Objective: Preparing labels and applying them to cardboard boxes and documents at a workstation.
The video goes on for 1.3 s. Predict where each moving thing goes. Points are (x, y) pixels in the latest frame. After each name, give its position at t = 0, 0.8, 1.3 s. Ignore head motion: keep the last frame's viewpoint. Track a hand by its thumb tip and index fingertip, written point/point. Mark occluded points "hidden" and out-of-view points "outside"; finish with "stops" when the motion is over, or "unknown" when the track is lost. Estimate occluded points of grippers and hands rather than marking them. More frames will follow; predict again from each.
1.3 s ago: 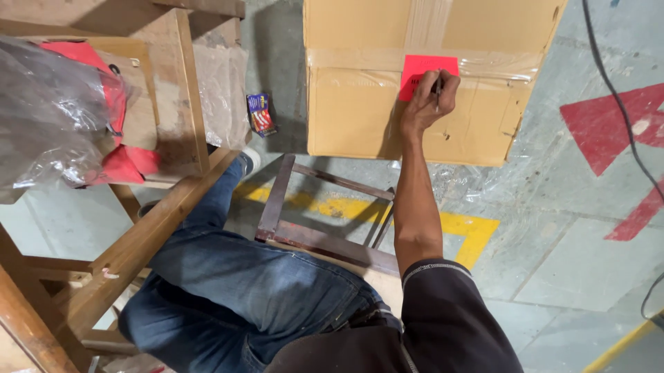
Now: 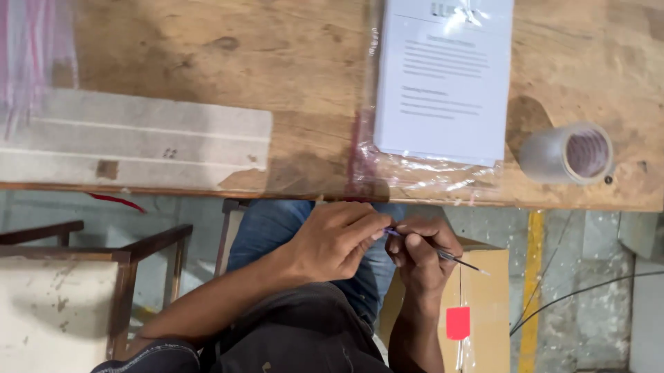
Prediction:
pen with purple cap: (436, 251) (345, 229) (368, 196)
left hand: (382, 235)/(391, 219) (325, 227)/(319, 197) (230, 188)/(209, 164)
right hand: (420, 236)/(412, 229) (351, 219)/(344, 201) (352, 173)/(337, 166)

